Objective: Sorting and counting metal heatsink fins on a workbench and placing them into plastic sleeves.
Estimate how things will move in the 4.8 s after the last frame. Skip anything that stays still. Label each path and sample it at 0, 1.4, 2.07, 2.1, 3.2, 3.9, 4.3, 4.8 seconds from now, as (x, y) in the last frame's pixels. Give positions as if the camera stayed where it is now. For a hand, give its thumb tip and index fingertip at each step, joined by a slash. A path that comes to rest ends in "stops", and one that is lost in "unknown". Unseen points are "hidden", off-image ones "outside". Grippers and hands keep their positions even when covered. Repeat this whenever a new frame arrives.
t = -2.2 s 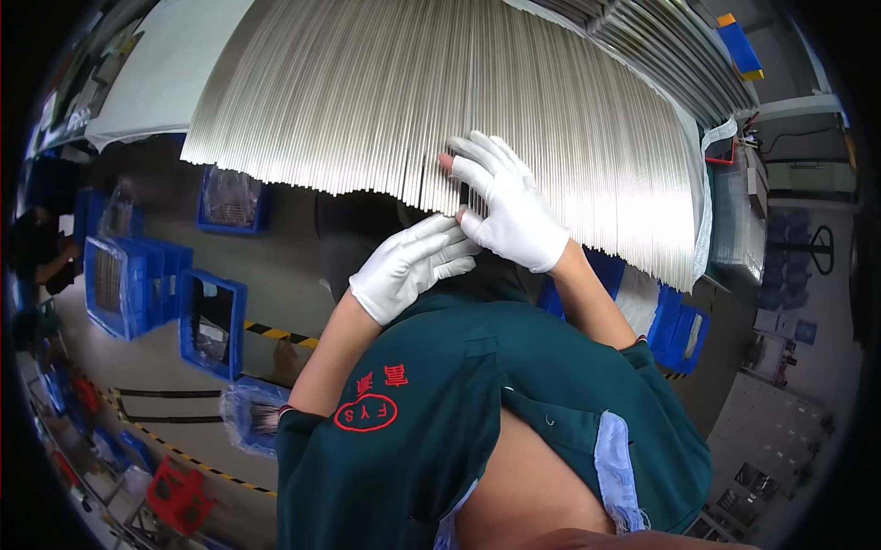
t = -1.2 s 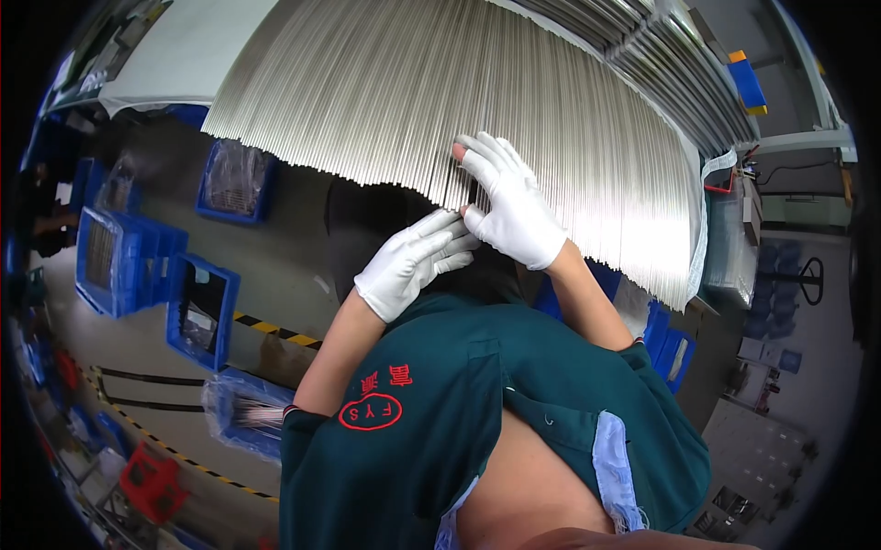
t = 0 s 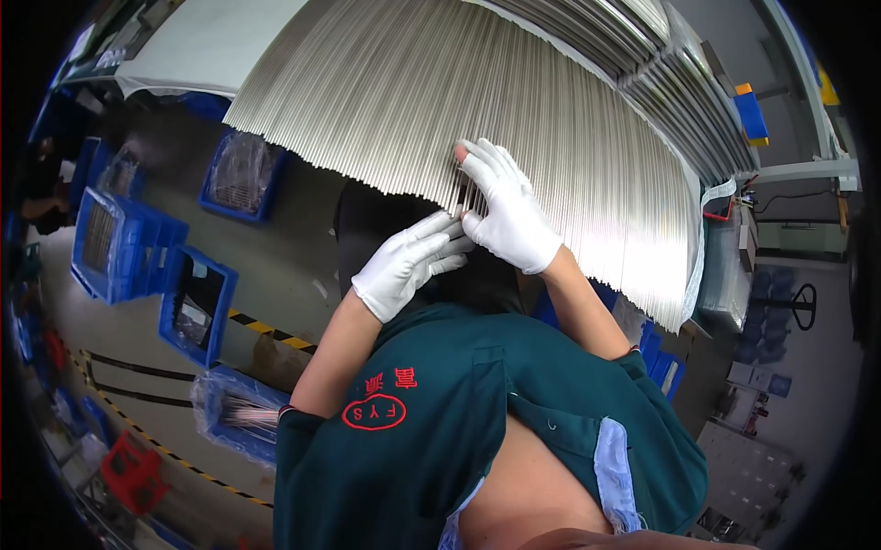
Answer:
left hand: (444, 231)/(459, 212) (427, 218)/(444, 200) (416, 214)/(433, 195) (415, 215)/(431, 195) (398, 211)/(416, 193) (386, 206)/(402, 189) (380, 203)/(397, 185) (375, 201)/(391, 182)
right hand: (467, 211)/(461, 148) (448, 194)/(441, 136) (439, 190)/(432, 132) (439, 190)/(432, 132) (424, 188)/(406, 129) (409, 186)/(388, 127) (407, 182)/(381, 125) (401, 176)/(377, 122)

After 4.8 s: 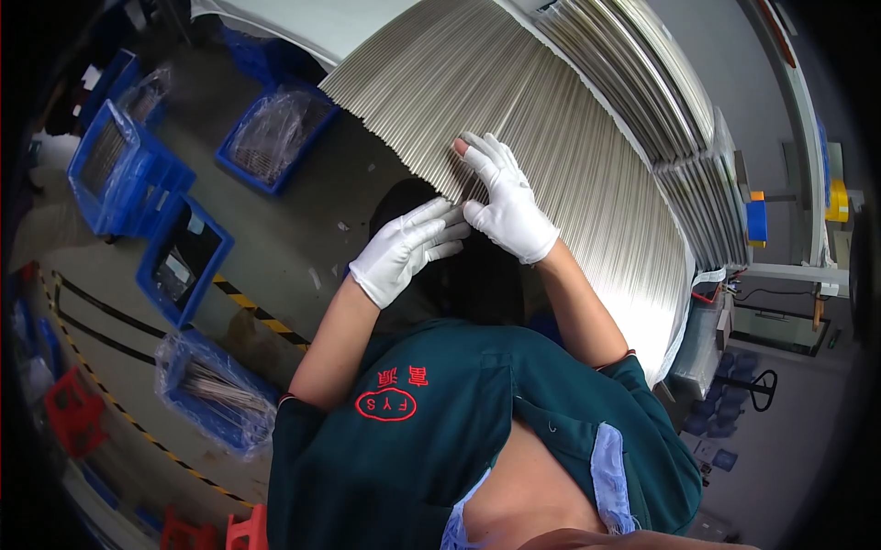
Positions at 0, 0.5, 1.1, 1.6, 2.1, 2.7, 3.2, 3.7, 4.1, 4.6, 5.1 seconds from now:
left hand: (437, 218)/(446, 202) (430, 214)/(445, 195) (430, 207)/(441, 191) (423, 204)/(434, 187) (423, 201)/(435, 183) (415, 194)/(425, 174) (409, 186)/(421, 167) (409, 180)/(420, 161) (402, 171)/(413, 154) (400, 165)/(413, 147) (395, 158)/(408, 138)
right hand: (465, 201)/(459, 144) (459, 194)/(450, 135) (453, 190)/(443, 132) (445, 186)/(436, 129) (440, 181)/(430, 124) (434, 174)/(425, 114) (429, 167)/(418, 110) (424, 160)/(412, 103) (421, 153)/(409, 96) (418, 148)/(405, 91) (408, 139)/(400, 84)

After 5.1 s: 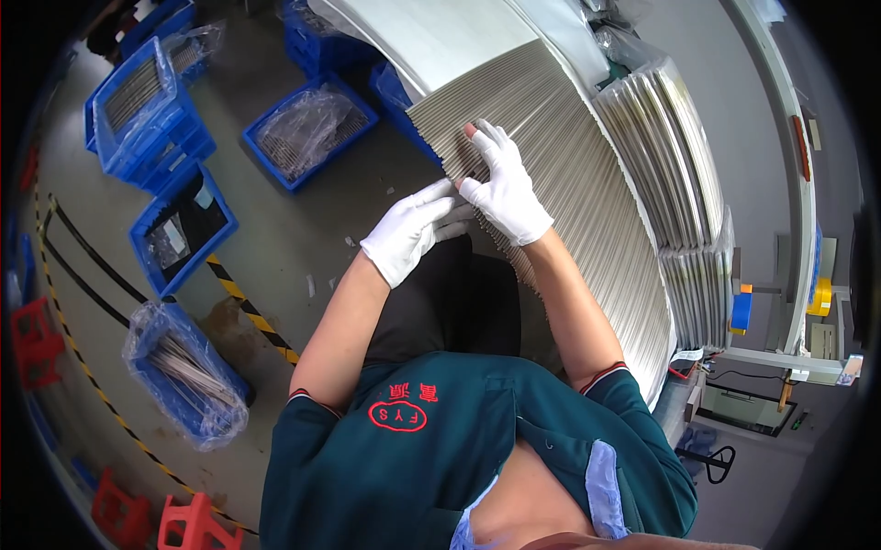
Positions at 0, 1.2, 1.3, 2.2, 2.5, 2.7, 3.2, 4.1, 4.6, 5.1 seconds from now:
left hand: (449, 199)/(461, 182) (445, 191)/(455, 168) (444, 190)/(454, 168) (438, 174)/(446, 151) (438, 172)/(445, 146) (437, 169)/(446, 143) (436, 164)/(443, 137) (430, 152)/(436, 127) (431, 144)/(437, 117) (418, 144)/(419, 117)
right hand: (463, 184)/(470, 129) (455, 166)/(461, 110) (454, 165)/(460, 109) (446, 157)/(455, 98) (444, 149)/(451, 94) (445, 147)/(450, 92) (443, 143)/(450, 89) (436, 130)/(444, 80) (431, 124)/(442, 77) (429, 130)/(436, 95)

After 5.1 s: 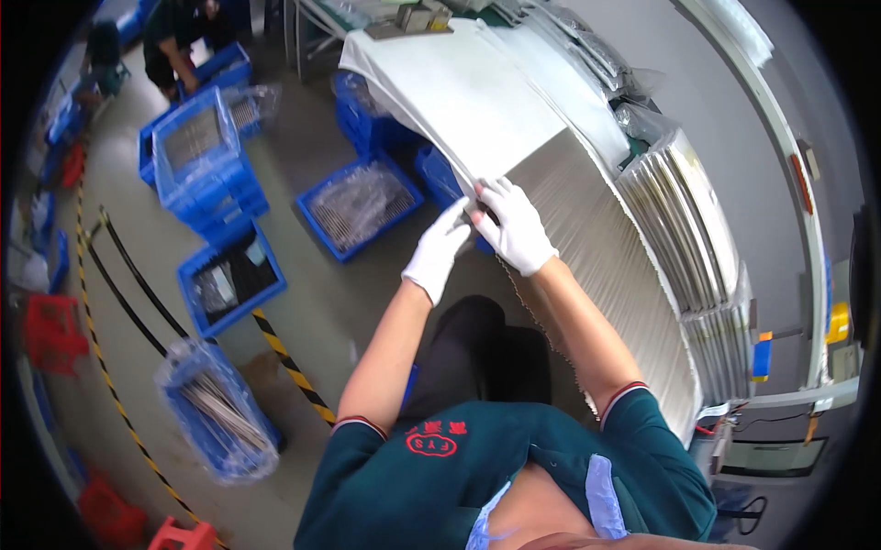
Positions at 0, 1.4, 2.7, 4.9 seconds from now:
clear plastic sleeve: (564, 91) (558, 70) (592, 241) outside
left hand: (470, 227)/(470, 202) (370, 320)/(365, 307) (555, 294)/(547, 294) (525, 18)/outside
right hand: (480, 215)/(485, 183) (590, 115)/(593, 117) (560, 325)/(575, 316) (579, 88)/(586, 50)

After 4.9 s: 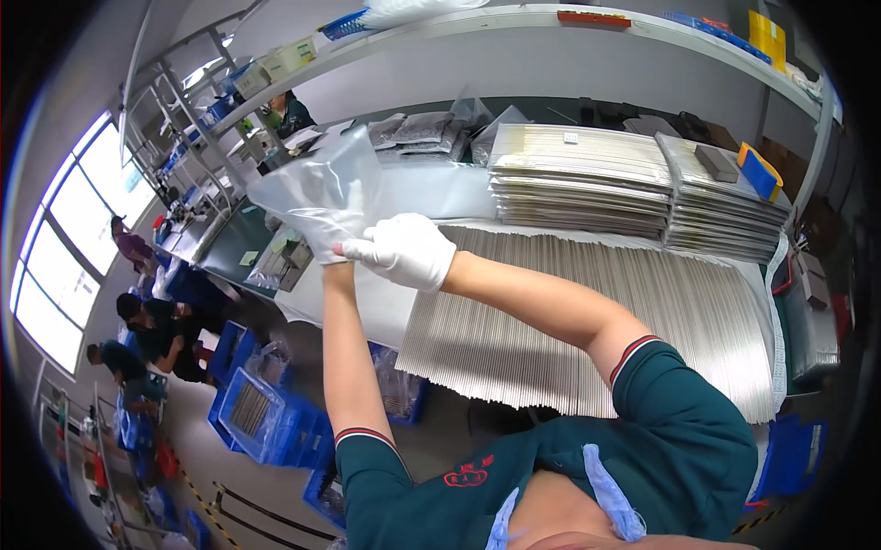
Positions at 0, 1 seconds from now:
clear plastic sleeve: (322, 187) (375, 264)
left hand: (338, 210)/(324, 184) (408, 329)/(410, 348)
right hand: (364, 261)/(332, 253) (489, 320)/(478, 289)

